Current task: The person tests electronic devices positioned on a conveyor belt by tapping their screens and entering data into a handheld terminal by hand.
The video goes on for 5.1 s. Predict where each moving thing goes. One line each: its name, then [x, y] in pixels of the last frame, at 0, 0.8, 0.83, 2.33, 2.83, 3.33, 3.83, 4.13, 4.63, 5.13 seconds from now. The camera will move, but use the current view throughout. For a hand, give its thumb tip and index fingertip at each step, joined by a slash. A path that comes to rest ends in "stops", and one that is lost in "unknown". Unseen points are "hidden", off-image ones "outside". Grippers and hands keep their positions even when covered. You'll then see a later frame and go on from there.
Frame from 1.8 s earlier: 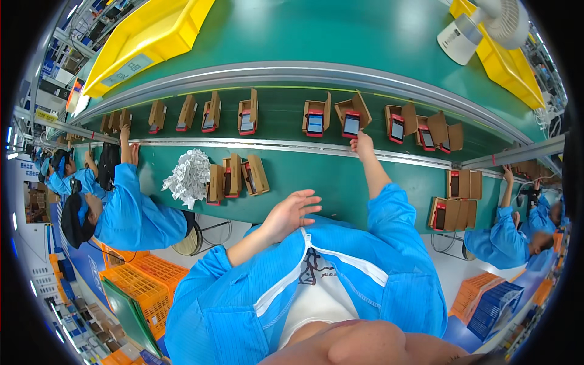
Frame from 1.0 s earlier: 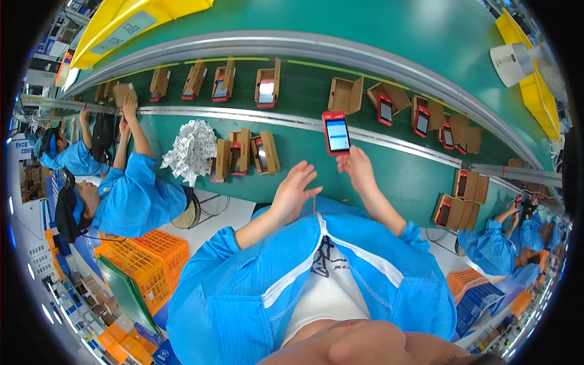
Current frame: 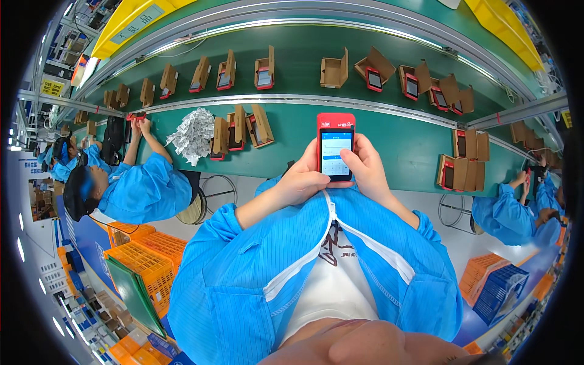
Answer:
red handheld terminal: [336, 150] [337, 145] [337, 145] [376, 83] stops
red handheld terminal: [264, 78] [264, 78] [264, 78] [264, 78] [314, 71] [312, 96] [336, 143] [340, 150] [333, 145] [335, 145]
open brown cardboard box: [265, 69] [265, 69] [265, 69] [265, 69] [318, 66] [354, 73] stops
left hand: [332, 177]/[335, 132] [336, 169]/[339, 126] [336, 169]/[338, 126] [284, 123]/[291, 121] [283, 122]/[291, 121] [298, 126]/[309, 121] [332, 170]/[337, 128] [333, 179]/[337, 133] [327, 178]/[333, 132] [329, 177]/[333, 131]
right hand: [348, 150]/[343, 137] [350, 145]/[346, 132] [349, 146]/[345, 132] [333, 92]/[327, 100] [331, 87]/[325, 89] [343, 125]/[332, 128] [356, 143]/[348, 128] [350, 149]/[345, 132] [341, 149]/[339, 132] [344, 146]/[340, 132]

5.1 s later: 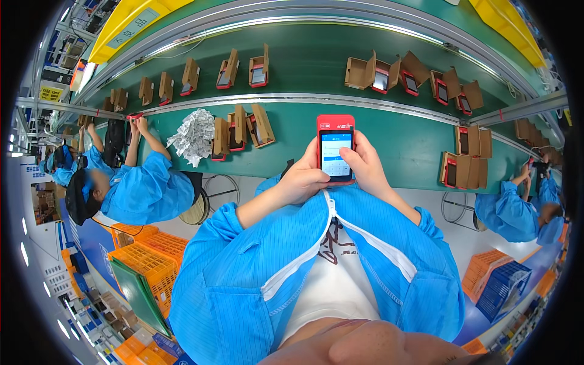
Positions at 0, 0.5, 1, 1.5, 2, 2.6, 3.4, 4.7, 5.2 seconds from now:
red handheld terminal: [336, 151] [337, 148] [337, 149] [334, 149] [320, 137] [364, 88] [397, 82] stops
red handheld terminal: [257, 76] [257, 76] [257, 76] [257, 76] [257, 76] [257, 76] [287, 82] [340, 151] [338, 151]
left hand: [331, 179]/[335, 132] [331, 177]/[335, 131] [332, 177]/[335, 132] [330, 178]/[334, 132] [322, 164]/[324, 126] [302, 135]/[313, 127] [286, 128]/[294, 124] [339, 179]/[343, 134] [336, 179]/[341, 134]
right hand: [345, 147]/[341, 133] [343, 149]/[341, 131] [347, 147]/[341, 132] [342, 151]/[339, 133] [352, 142]/[342, 143] [377, 96]/[371, 100] [299, 81]/[292, 87] [354, 153]/[348, 140] [351, 150]/[347, 144]

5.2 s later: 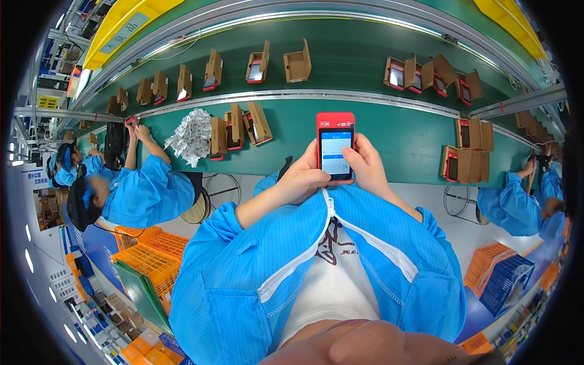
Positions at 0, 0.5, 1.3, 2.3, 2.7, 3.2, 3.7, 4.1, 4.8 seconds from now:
red handheld terminal: [336, 149] [335, 148] [323, 143] [333, 73] stops
red handheld terminal: [255, 71] [255, 71] [255, 71] [255, 71] [267, 66] [273, 106] [327, 153] [331, 158] [327, 153]
left hand: [332, 179]/[337, 131] [330, 177]/[335, 131] [316, 160]/[319, 123] [274, 122]/[285, 117] [268, 125]/[275, 121] [284, 126]/[306, 114] [327, 182]/[332, 137] [329, 186]/[335, 139] [325, 183]/[332, 136]
right hand: [348, 148]/[343, 142] [345, 149]/[342, 140] [353, 142]/[342, 153] [290, 88]/[286, 96] [292, 82]/[287, 88] [337, 134]/[334, 129] [351, 152]/[345, 132] [343, 157]/[343, 134] [342, 154]/[340, 131]

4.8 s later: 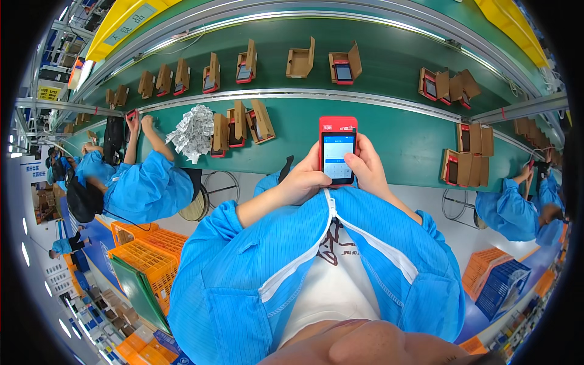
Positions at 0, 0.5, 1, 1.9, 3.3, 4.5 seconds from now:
red handheld terminal: [338, 151] [338, 151] [337, 149] [316, 74] [336, 70] [336, 70]
red handheld terminal: [244, 73] [244, 73] [244, 73] [244, 73] [328, 138] [340, 150]
left hand: [332, 181]/[339, 135] [334, 181]/[341, 137] [333, 176]/[337, 135] [282, 133]/[290, 129] [318, 145]/[328, 126] unknown
right hand: [350, 154]/[347, 131] [349, 155]/[347, 132] [349, 143]/[343, 133] [328, 78]/[323, 85] [350, 135]/[341, 128] [346, 152]/[346, 134]

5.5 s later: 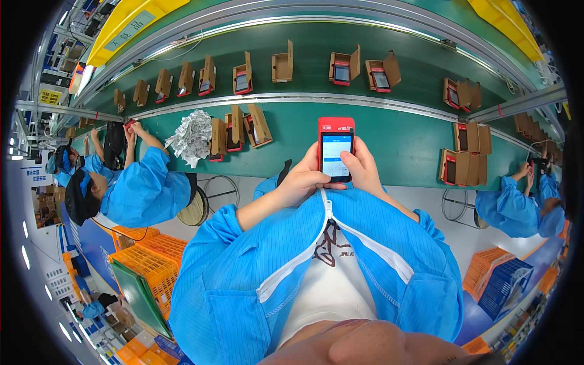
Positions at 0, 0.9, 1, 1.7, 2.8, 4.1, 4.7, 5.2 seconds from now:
red handheld terminal: [336, 151] [328, 148] [325, 147] [287, 86] [389, 89] [423, 88] stops
red handheld terminal: [242, 83] [242, 83] [242, 83] [242, 83] [242, 83] [270, 78] [381, 75] [347, 94]
open brown cardboard box: [282, 65] [282, 65] [282, 65] [282, 65] [390, 83] [427, 83] stops
open brown cardboard box: [243, 74] [243, 74] [243, 74] [243, 74] [243, 74] [277, 74] [391, 80] [399, 77]
left hand: [332, 178]/[335, 136] [323, 176]/[328, 136] [321, 174]/[326, 135] [260, 145]/[270, 137] [289, 126]/[297, 124] [241, 141]/[250, 137] [257, 140]/[266, 136] [319, 107]/[333, 102]
right hand: [347, 151]/[341, 137] [351, 145]/[341, 140] [352, 145]/[341, 142] [303, 89]/[298, 99] [402, 96]/[395, 102] [290, 85]/[281, 93] [396, 89]/[390, 94] [371, 118]/[360, 124]

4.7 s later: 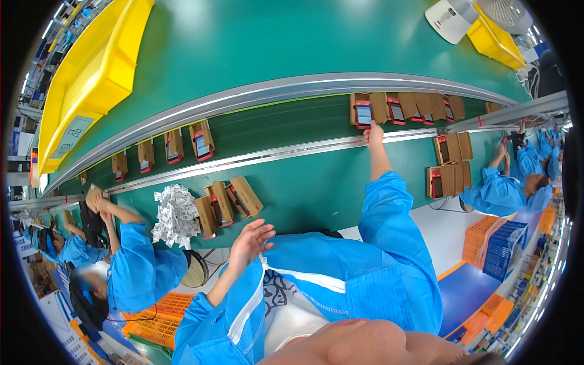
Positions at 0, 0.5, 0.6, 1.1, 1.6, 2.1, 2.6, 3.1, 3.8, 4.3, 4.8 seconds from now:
red handheld terminal: [363, 114] [353, 181] [355, 208] [380, 245] [386, 254] [391, 264] [390, 272] [387, 266] [392, 113] [422, 116] [422, 116]
cardboard box with red terminal inside: [439, 182] [439, 182] [439, 182] [439, 182] [439, 182] [439, 182] [439, 182] [439, 182] [439, 182] [437, 179] [416, 173]
left hand: [260, 229]/[266, 219] [326, 195]/[335, 179] [335, 201]/[351, 183] [371, 255]/[361, 208] [372, 264]/[365, 214] [376, 270]/[369, 221] [372, 276]/[367, 225] [368, 266]/[365, 217] [375, 209]/[374, 195] [419, 178]/[414, 176] [422, 171]/[426, 174]
right hand: [376, 119]/[370, 125] [373, 182]/[362, 190] [372, 204]/[361, 211] [386, 228]/[372, 206] [380, 235]/[372, 218] [385, 242]/[376, 225] [380, 248]/[374, 231] [392, 234]/[377, 234] [392, 121]/[385, 126] [443, 193]/[452, 186] [435, 190]/[436, 180]

